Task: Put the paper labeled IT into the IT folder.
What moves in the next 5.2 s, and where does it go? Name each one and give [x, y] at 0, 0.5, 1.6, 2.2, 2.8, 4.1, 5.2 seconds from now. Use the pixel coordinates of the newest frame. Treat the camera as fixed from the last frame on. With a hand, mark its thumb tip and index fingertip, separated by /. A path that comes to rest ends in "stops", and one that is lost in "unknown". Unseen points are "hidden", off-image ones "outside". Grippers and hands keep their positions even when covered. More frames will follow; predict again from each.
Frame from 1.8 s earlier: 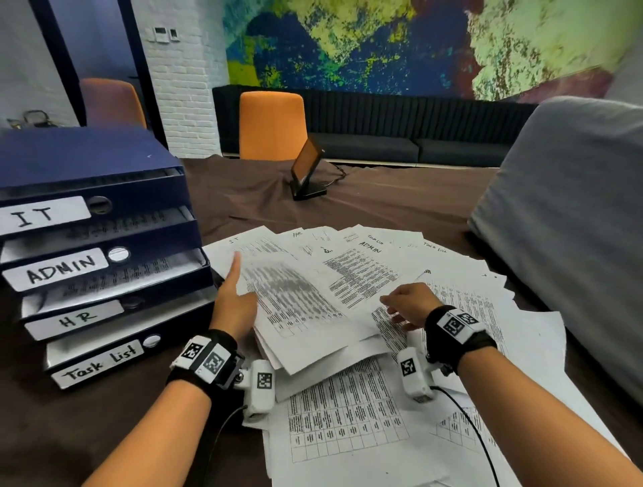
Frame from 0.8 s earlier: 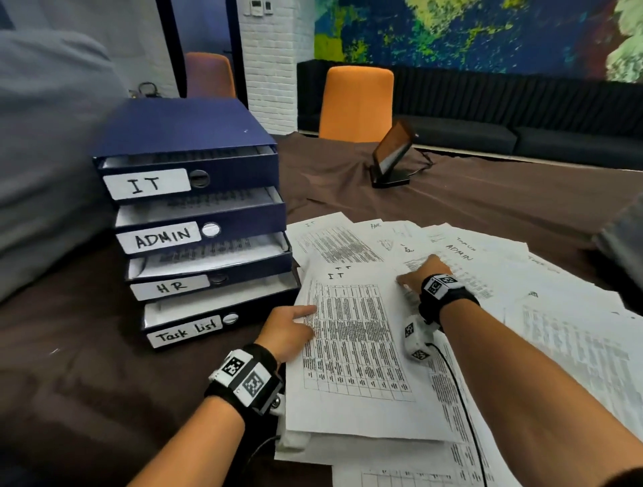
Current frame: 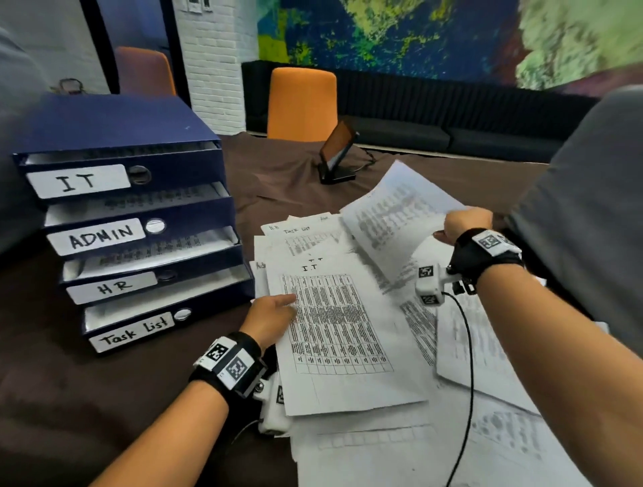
papers labeled IT: [337, 326] [369, 312] [390, 226] [400, 260] [393, 238] [297, 246] [299, 290]
left hand: [297, 309]/[299, 297] [333, 283]/[336, 297] [339, 240]/[341, 222] [336, 227]/[350, 219] [331, 237]/[340, 218] [248, 265]/[257, 249] [257, 355]/[267, 310]
right hand: [434, 203]/[441, 214] [444, 329]/[439, 325] [460, 277]/[451, 261] [460, 265]/[451, 241] [448, 272]/[438, 258] [376, 296]/[366, 298] [374, 215]/[367, 225]

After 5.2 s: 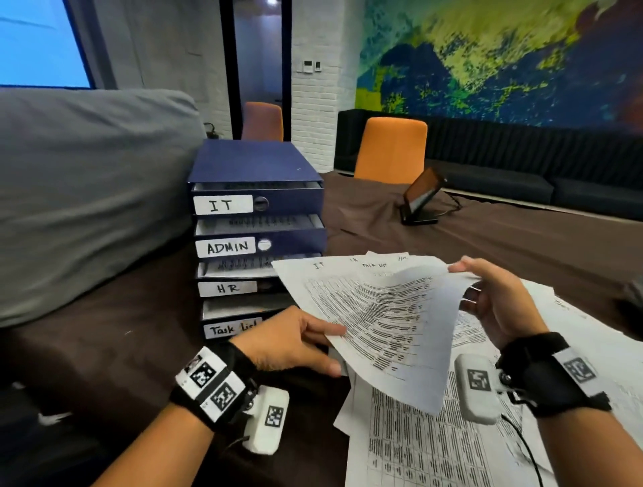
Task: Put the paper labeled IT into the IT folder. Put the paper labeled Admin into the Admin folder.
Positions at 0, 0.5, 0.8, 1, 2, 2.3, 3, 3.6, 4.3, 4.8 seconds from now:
papers labeled IT: [377, 319] [376, 316] [377, 306] [361, 253] [283, 208] [280, 192] [246, 191] [253, 187] hidden hidden
left hand: [331, 371]/[344, 332] [319, 327]/[328, 303] [307, 301]/[308, 277] [271, 250]/[273, 224] [210, 200]/[220, 201] [204, 186]/[213, 188] [172, 175]/[200, 182] [237, 186]/[236, 181] [368, 257]/[372, 261] [470, 380]/[457, 341]
right hand: [458, 261]/[450, 270] [463, 287]/[457, 289] [465, 280]/[464, 275] [477, 240]/[476, 232] [413, 174]/[388, 183] [405, 157]/[372, 165] [299, 185]/[307, 177] [260, 200]/[265, 189] [384, 266]/[387, 270] [500, 360]/[505, 370]

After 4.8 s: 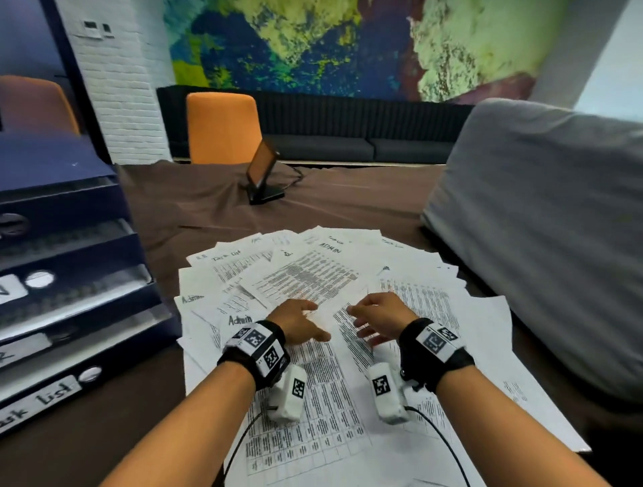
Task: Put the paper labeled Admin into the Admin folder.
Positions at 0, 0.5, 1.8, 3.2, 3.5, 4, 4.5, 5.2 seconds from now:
papers labeled Admin: [304, 276] [308, 278] [329, 305] [305, 325] [306, 327] [292, 332] [267, 323] [260, 320]
left hand: [329, 336]/[314, 305] [313, 341]/[302, 329] [365, 341]/[350, 342] [271, 327]/[273, 327] [270, 332]/[267, 315] [277, 305]/[278, 322] [215, 319]/[204, 294] [215, 321]/[224, 314]
right hand: [347, 308]/[353, 315] [343, 319]/[350, 328] [355, 308]/[361, 315] [363, 351]/[394, 322] [388, 322]/[390, 322] [280, 336]/[301, 361] [330, 330]/[348, 325] [371, 301]/[371, 307]

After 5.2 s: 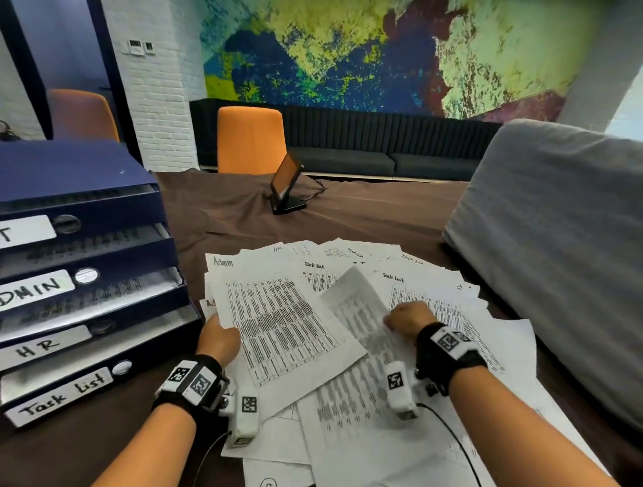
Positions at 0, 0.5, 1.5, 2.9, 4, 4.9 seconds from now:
papers labeled Admin: [281, 326] [299, 335] [297, 338] [266, 349] [279, 350] [291, 338]
left hand: [237, 325]/[245, 319] [256, 329]/[263, 318] [249, 326]/[257, 322] [216, 337]/[225, 338] [249, 318]/[248, 323] [256, 338]/[252, 332]
right hand: [390, 316]/[389, 321] [448, 231]/[439, 232] [430, 241]/[421, 238] [380, 346]/[401, 334] [406, 266]/[401, 275] [406, 333]/[414, 330]

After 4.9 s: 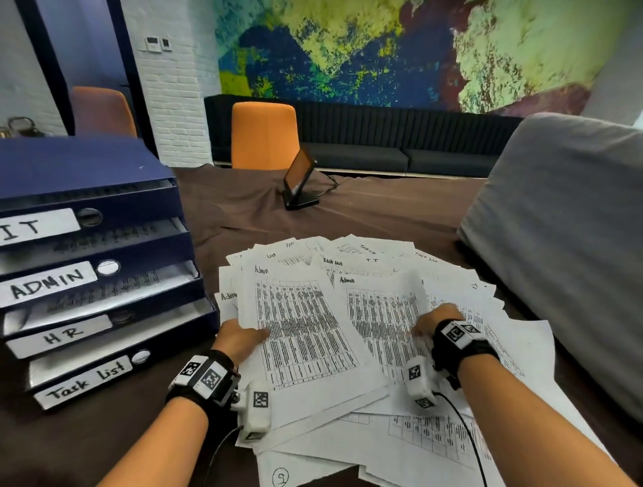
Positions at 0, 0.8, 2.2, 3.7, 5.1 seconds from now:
papers labeled Admin: [303, 333] [305, 331] [350, 202] [357, 255] [229, 270]
left hand: [269, 332]/[265, 326] [261, 296]/[258, 310] [319, 215]/[312, 199] [335, 250]/[326, 238] [165, 272]/[149, 247]
right hand: [419, 331]/[427, 329] [375, 290]/[377, 293] [402, 232]/[393, 209] [395, 288]/[385, 279] [298, 257]/[284, 259]

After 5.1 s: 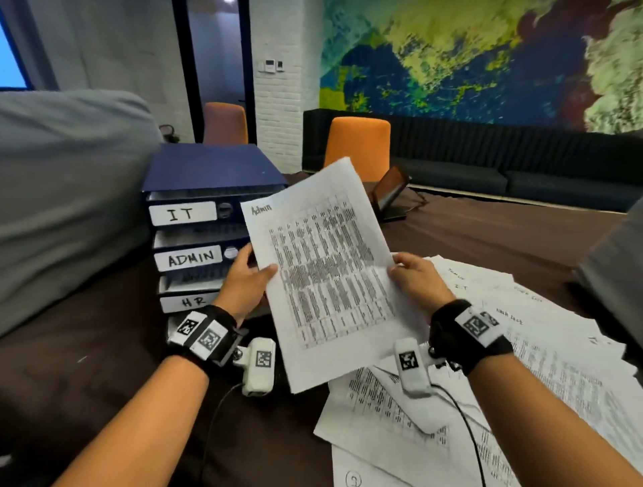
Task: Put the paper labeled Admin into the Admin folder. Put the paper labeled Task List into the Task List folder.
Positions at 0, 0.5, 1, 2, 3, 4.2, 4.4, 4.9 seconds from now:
papers labeled Admin: [327, 273] [312, 274] [261, 284] [225, 233] hidden hidden hidden hidden
paper labeled Task List: hidden hidden hidden [430, 324] [430, 324] [446, 370] [448, 375] [516, 383]
left hand: [274, 265]/[263, 242] [224, 260]/[236, 247] [166, 273]/[179, 266] [238, 262]/[238, 234] [434, 385]/[424, 361] [409, 392]/[399, 352] [413, 386]/[403, 347] [429, 381]/[417, 356]
right hand: [391, 272]/[379, 271] [376, 258]/[362, 250] [325, 253]/[311, 255] [253, 261]/[252, 237] [480, 418]/[485, 405] [496, 408]/[513, 411] [500, 407]/[501, 410] [574, 444]/[572, 435]

